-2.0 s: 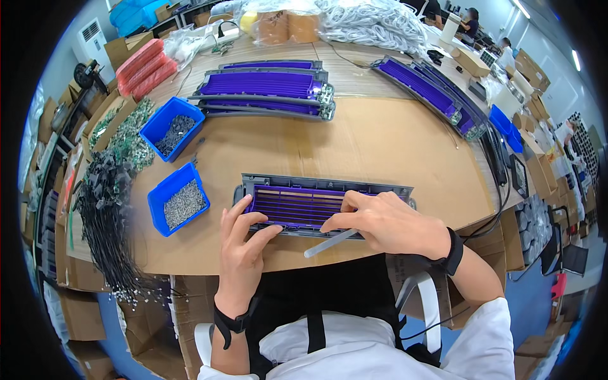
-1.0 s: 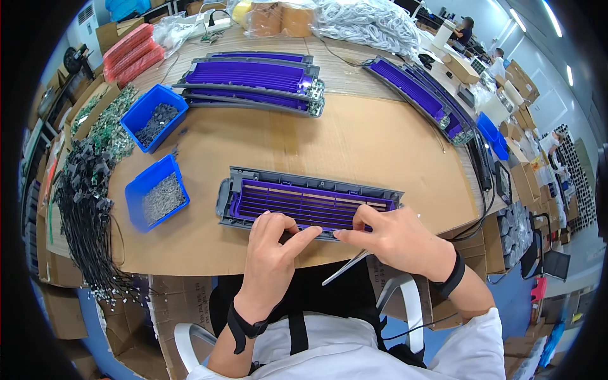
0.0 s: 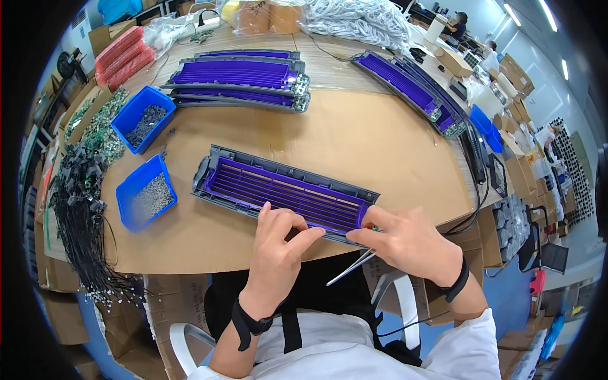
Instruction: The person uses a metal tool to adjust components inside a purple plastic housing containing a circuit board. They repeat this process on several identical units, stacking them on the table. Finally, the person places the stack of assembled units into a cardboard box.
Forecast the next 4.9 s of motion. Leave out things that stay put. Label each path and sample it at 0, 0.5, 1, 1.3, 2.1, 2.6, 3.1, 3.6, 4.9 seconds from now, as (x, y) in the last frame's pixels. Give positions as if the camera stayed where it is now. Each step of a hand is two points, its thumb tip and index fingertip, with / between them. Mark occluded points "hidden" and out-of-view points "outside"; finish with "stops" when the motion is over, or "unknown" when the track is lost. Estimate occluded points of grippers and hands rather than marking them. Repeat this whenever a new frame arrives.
metal tweezers: (351, 268) (355, 262) (359, 219) (348, 207) (347, 199) (344, 217) (337, 227) (350, 211) hidden
purple and gray plastic housing: (287, 197) (287, 196) (267, 188) (268, 188) (264, 187) (264, 186) (263, 187) (267, 187) (266, 199)
left hand: (306, 241)/(320, 233) (305, 240)/(326, 233) (288, 236)/(293, 226) (328, 251)/(322, 238) (327, 251)/(322, 239) (326, 251)/(322, 240) (328, 249)/(325, 239) (325, 251)/(330, 236) (318, 262)/(325, 251)
right hand: (372, 241)/(359, 236) (376, 242)/(355, 238) (363, 228)/(359, 225) (350, 237)/(350, 240) (338, 230)/(343, 229) (337, 229)/(336, 219) (354, 221)/(338, 219) (357, 223)/(347, 215) (362, 260)/(335, 231)

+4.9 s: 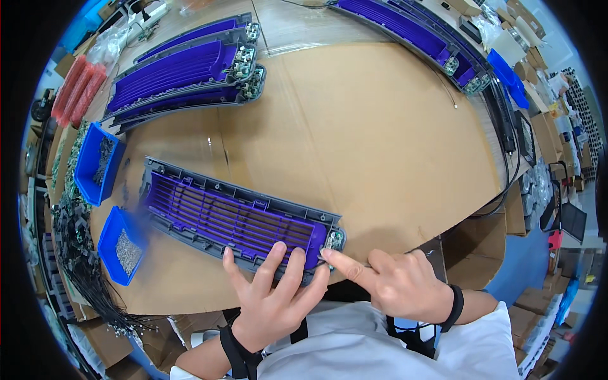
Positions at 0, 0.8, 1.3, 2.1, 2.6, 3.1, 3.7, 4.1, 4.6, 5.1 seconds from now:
metal tweezers: hidden hidden hidden (371, 250) (348, 231) (366, 214) (336, 249) (300, 232) (306, 192) outside
purple and gray plastic housing: (237, 220) (241, 220) (238, 215) (230, 232) (236, 226) (235, 236) (230, 226) (209, 225) (181, 204) (178, 27)
left hand: (312, 282)/(318, 271) (314, 278)/(316, 267) (315, 272)/(315, 259) (319, 268)/(307, 259) (320, 273)/(305, 260) (319, 270)/(307, 260) (323, 271)/(311, 258) (327, 276)/(316, 261) (291, 302)/(288, 299) (284, 274)/(282, 263)
right hand: (365, 275)/(324, 253) (374, 275)/(333, 246) (362, 266)/(336, 234) (337, 272)/(332, 265) (327, 256)/(321, 256) (326, 258)/(331, 254) (345, 244)/(337, 247) (318, 236)/(326, 228) (331, 185)/(302, 153) (247, 6)/outside

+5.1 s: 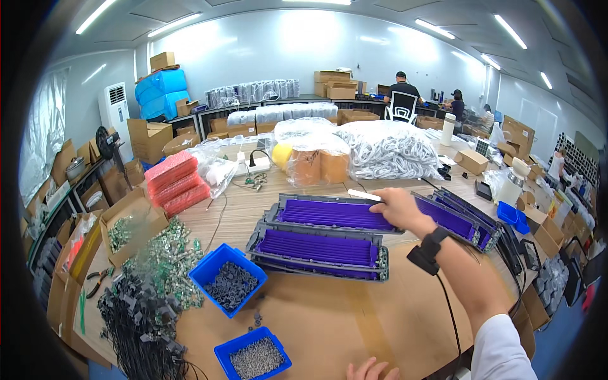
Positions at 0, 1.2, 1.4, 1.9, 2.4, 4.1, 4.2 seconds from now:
metal tweezers: (365, 196) (467, 221) (468, 229) (487, 267) (435, 347) outside outside
purple and gray plastic housing: (442, 218) (440, 221) (445, 228) (446, 299) (454, 298) (434, 333) (433, 338)
stack of purple and gray housings: (470, 218) (461, 213) (464, 216) (460, 265) stops
left hand: (393, 378)/(396, 370) (386, 375)/(390, 371) (385, 375)/(389, 371) (388, 373)/(390, 367) (394, 374)/(396, 347) outside outside
right hand: (372, 209)/(372, 199) (465, 230)/(477, 213) (471, 238)/(479, 220) (488, 278)/(486, 246) (451, 326)/(450, 322) (435, 360)/(427, 356) (435, 363)/(425, 358)

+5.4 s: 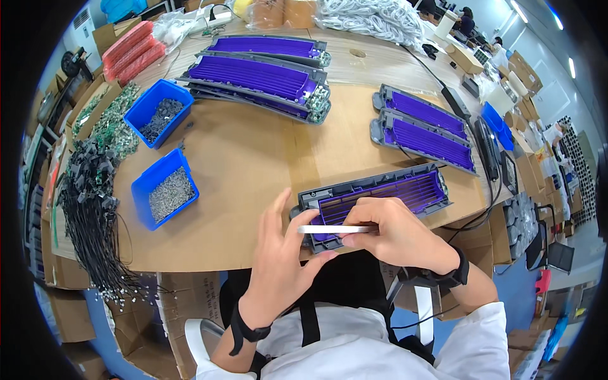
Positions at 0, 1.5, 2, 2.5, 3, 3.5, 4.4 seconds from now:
metal tweezers: (334, 229) (329, 272) (352, 271) (370, 259) (321, 248) (366, 241) (372, 250)
purple and gray plastic housing: (372, 206) (371, 205) (372, 208) (366, 210) (345, 197) (346, 198) (336, 195)
left hand: (329, 253)/(315, 223) (325, 258)/(319, 244) (326, 254)/(328, 238) (311, 254)/(314, 240) (300, 237)/(308, 224) (305, 232)/(308, 225) (317, 234)/(337, 215)
right hand: (353, 237)/(349, 232) (347, 249)/(347, 244) (374, 247)/(357, 242) (385, 236)/(372, 232) (345, 232)/(344, 225) (386, 221)/(376, 217) (397, 228)/(380, 224)

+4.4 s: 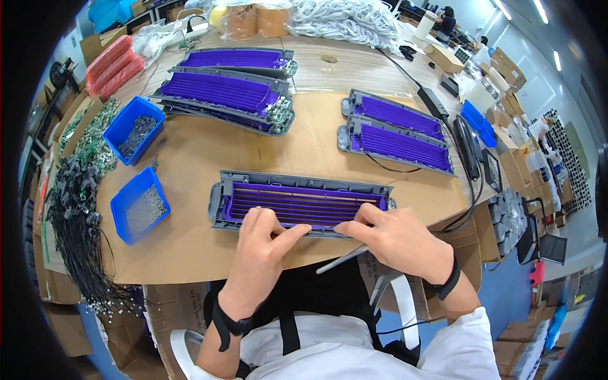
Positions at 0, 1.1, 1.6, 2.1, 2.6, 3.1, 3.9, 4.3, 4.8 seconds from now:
metal tweezers: (342, 259) (349, 269) (356, 242) (349, 210) (342, 229) (330, 235) (339, 223) (350, 231) hidden
purple and gray plastic housing: (302, 205) (278, 201) (268, 195) (265, 197) (263, 196) (258, 194) (261, 192) stops
left hand: (285, 245)/(304, 226) (293, 240)/(310, 235) (275, 235)/(285, 231) (332, 259)/(322, 253) (335, 261)/(321, 253) (326, 257)/(320, 249) stops
right hand: (367, 236)/(349, 232) (366, 252)/(350, 243) (358, 240)/(347, 231) (349, 241)/(347, 243) (346, 236)/(344, 230) (347, 230)/(336, 227) (345, 233)/(341, 223) (370, 242)/(351, 223) (365, 257)/(337, 228)

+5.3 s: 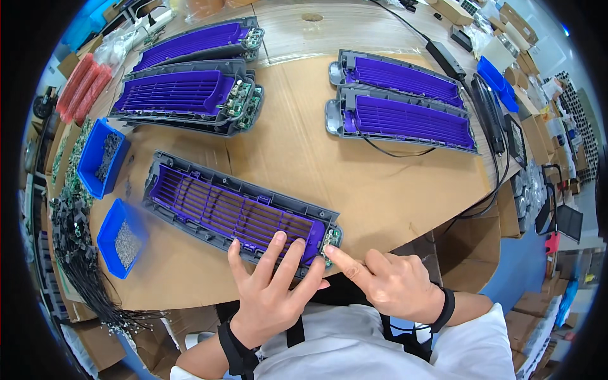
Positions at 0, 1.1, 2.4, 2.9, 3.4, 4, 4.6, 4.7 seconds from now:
metal tweezers: hidden (391, 243) (358, 216) (357, 215) (358, 212) (362, 210) (365, 207) (366, 205)
left hand: (323, 280)/(314, 263) (318, 267)/(284, 249) (312, 276)/(261, 247) (224, 244)/(221, 232) (221, 245)/(222, 230) (206, 241)/(202, 226) (223, 248)/(213, 231) (228, 250)/(218, 232)
right hand: (361, 271)/(328, 245) (338, 264)/(337, 257) (322, 252)/(321, 248) (320, 251)/(321, 247) (323, 248)/(323, 244) (325, 245)/(325, 243) stops

